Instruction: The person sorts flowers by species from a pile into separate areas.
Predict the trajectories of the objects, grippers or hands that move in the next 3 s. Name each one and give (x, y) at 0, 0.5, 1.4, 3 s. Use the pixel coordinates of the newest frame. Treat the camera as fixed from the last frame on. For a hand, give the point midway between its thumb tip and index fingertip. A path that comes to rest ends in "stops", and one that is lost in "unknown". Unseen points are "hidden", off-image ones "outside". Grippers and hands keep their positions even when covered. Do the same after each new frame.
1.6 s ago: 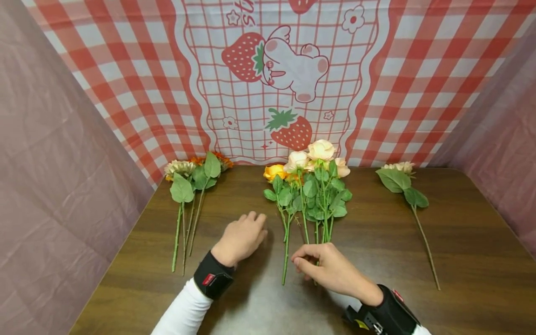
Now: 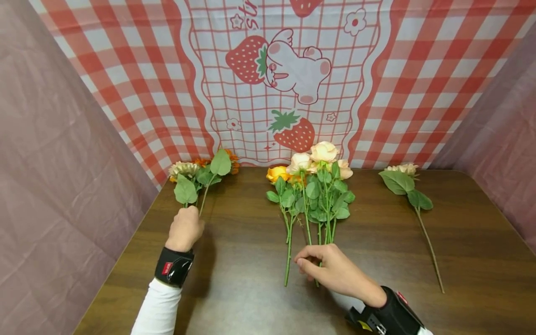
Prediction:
orange sunflower: (208, 187) (220, 169) (278, 167) (305, 190)
left hand: (203, 223) (211, 217) (268, 228) (304, 259)
right hand: (300, 263) (300, 263) (301, 257) (316, 239)

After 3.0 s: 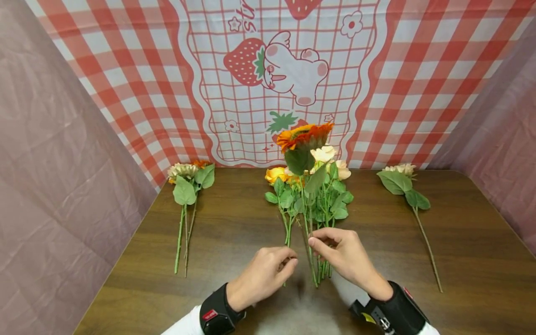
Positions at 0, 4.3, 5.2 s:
orange sunflower: (303, 191) (430, 201) (430, 201)
left hand: (302, 259) (271, 232) (191, 221)
right hand: (314, 239) (452, 234) (420, 216)

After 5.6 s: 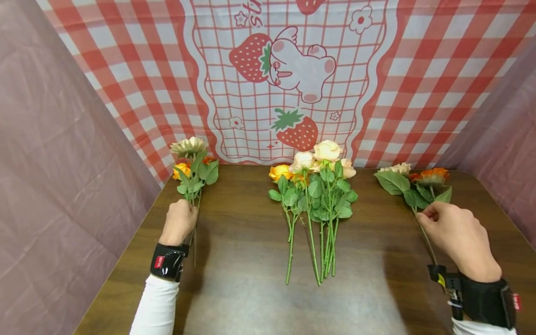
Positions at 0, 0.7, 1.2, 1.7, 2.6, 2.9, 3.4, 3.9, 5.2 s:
cream sunflower: (192, 181) (257, 179) (293, 198) (398, 171) (390, 200) (393, 198) (401, 195) (396, 202) (390, 205)
left hand: (198, 213) (271, 223) (305, 244) (296, 235) (301, 244) (302, 245) (303, 248) (304, 250) (294, 242)
right hand: (422, 216) (329, 239) (314, 252) (408, 216) (417, 238) (417, 236) (424, 232) (422, 241) (420, 235)

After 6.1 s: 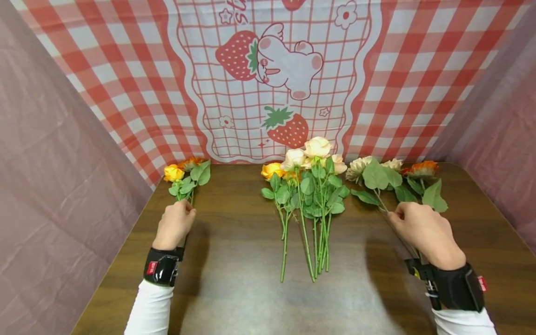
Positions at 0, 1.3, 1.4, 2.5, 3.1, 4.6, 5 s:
orange sunflower: (193, 187) (201, 171) (206, 166) (280, 174) (312, 174) hidden hidden
left hand: (200, 212) (200, 218) (205, 216) (291, 248) stops
right hand: (395, 221) (388, 219) (383, 218) (287, 268) (306, 251) unknown

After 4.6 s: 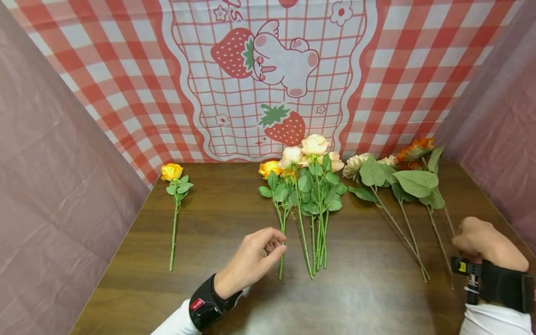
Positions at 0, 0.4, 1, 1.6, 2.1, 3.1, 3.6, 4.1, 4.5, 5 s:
long-stemmed yellow rose: (177, 206) (177, 206) (177, 206) (177, 206) (176, 205) (173, 183) (182, 151) (224, 150) (256, 168) (276, 184)
left hand: (291, 245) (291, 245) (290, 245) (244, 208) (179, 221) (183, 213) (201, 194) (241, 206) (270, 228) (287, 244)

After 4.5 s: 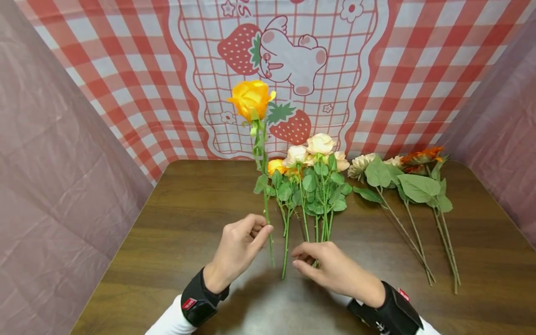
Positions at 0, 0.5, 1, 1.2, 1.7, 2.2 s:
long-stemmed yellow rose: (263, 167) (283, 184) (289, 183) (288, 183) (292, 187) hidden
left hand: (275, 228) (291, 245) stops
right hand: (297, 261) (294, 276) (294, 273) (295, 272) (301, 258) unknown

